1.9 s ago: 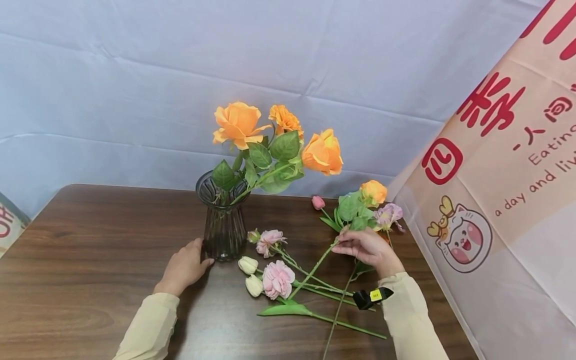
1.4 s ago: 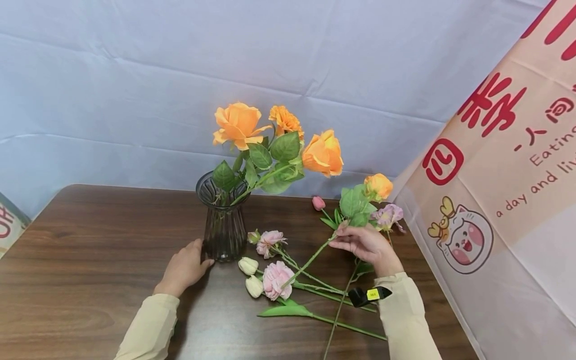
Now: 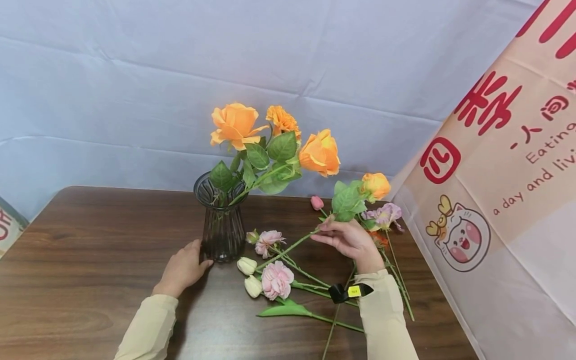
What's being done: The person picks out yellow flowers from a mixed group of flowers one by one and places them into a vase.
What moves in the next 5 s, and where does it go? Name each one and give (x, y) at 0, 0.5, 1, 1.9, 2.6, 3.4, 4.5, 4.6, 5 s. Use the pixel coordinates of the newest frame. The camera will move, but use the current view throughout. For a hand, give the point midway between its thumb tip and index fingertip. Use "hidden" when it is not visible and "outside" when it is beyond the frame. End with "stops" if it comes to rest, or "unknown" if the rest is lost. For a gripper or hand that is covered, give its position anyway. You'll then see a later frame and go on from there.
yellow-orange rose with leafy stem: (351, 203) (344, 198) (349, 194) (354, 174) (356, 160) (359, 155) (355, 155) stops
right hand: (331, 225) (325, 222) (327, 214) (330, 197) (329, 180) (325, 172) (317, 163) stops

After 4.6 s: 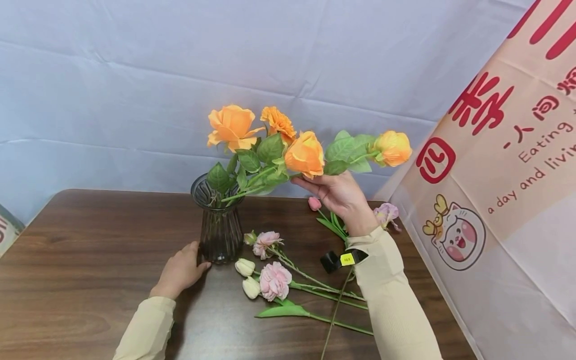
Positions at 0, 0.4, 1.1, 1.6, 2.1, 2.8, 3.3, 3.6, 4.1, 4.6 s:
yellow-orange rose with leafy stem: (351, 155) (349, 153) (344, 154) (343, 153) (342, 148) (335, 145) (324, 143) (320, 140) (314, 136) (313, 135)
right hand: (313, 163) (310, 162) (299, 166) (298, 166) (295, 160) (288, 162) (276, 166) (269, 171) (264, 179) (260, 183)

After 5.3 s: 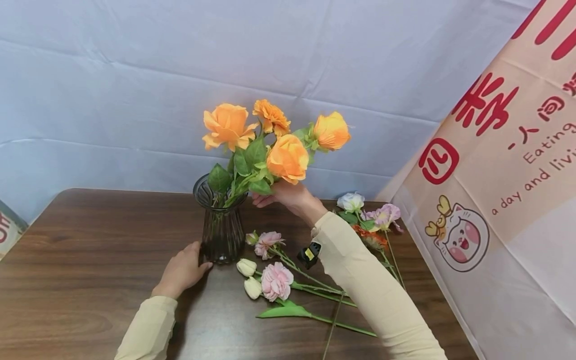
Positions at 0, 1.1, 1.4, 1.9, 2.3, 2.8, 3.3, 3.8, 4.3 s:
yellow-orange rose with leafy stem: (310, 140) (314, 153) stops
right hand: (260, 185) (276, 192) (281, 194) (294, 207) (310, 223) (336, 236) (348, 256) (354, 271) (358, 276)

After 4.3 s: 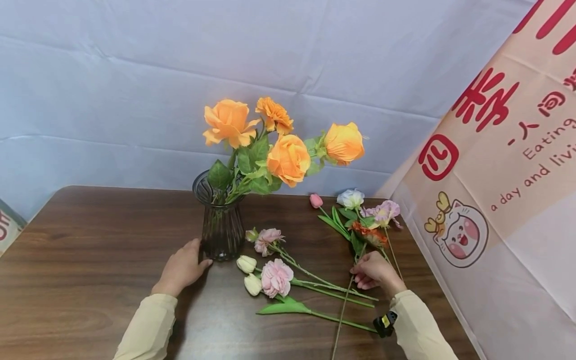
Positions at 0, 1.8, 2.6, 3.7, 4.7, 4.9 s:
dark orange sunflower with brown stem: (364, 240) (366, 235) (369, 224) (360, 202) (358, 189) (359, 187)
right hand: (358, 272) (360, 267) (358, 255) (342, 231) (331, 219) (329, 217)

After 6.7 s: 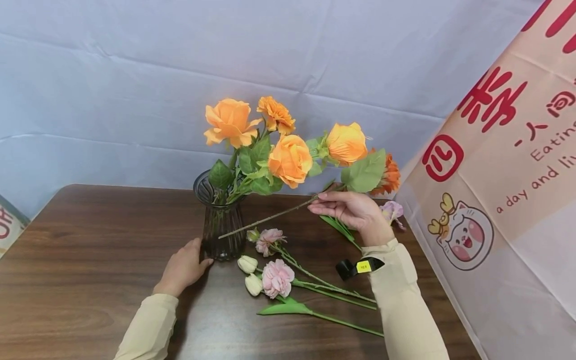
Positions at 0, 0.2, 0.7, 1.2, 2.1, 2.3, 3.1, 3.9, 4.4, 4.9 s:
dark orange sunflower with brown stem: (365, 173) (364, 171) (366, 168) (371, 164) (381, 157) (383, 153) (374, 146) (371, 131) (369, 125) (362, 115)
right hand: (327, 195) (327, 193) (327, 190) (328, 181) (332, 176) (331, 175) (320, 173) (316, 162) (319, 166) (312, 156)

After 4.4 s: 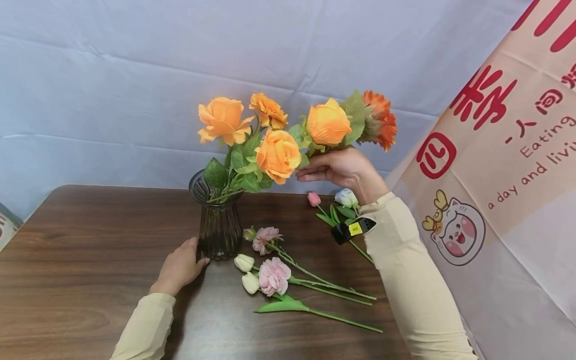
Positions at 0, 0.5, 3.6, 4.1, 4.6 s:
dark orange sunflower with brown stem: (361, 122) (354, 112) hidden (287, 137) (287, 137)
right hand: (312, 163) (305, 153) unknown

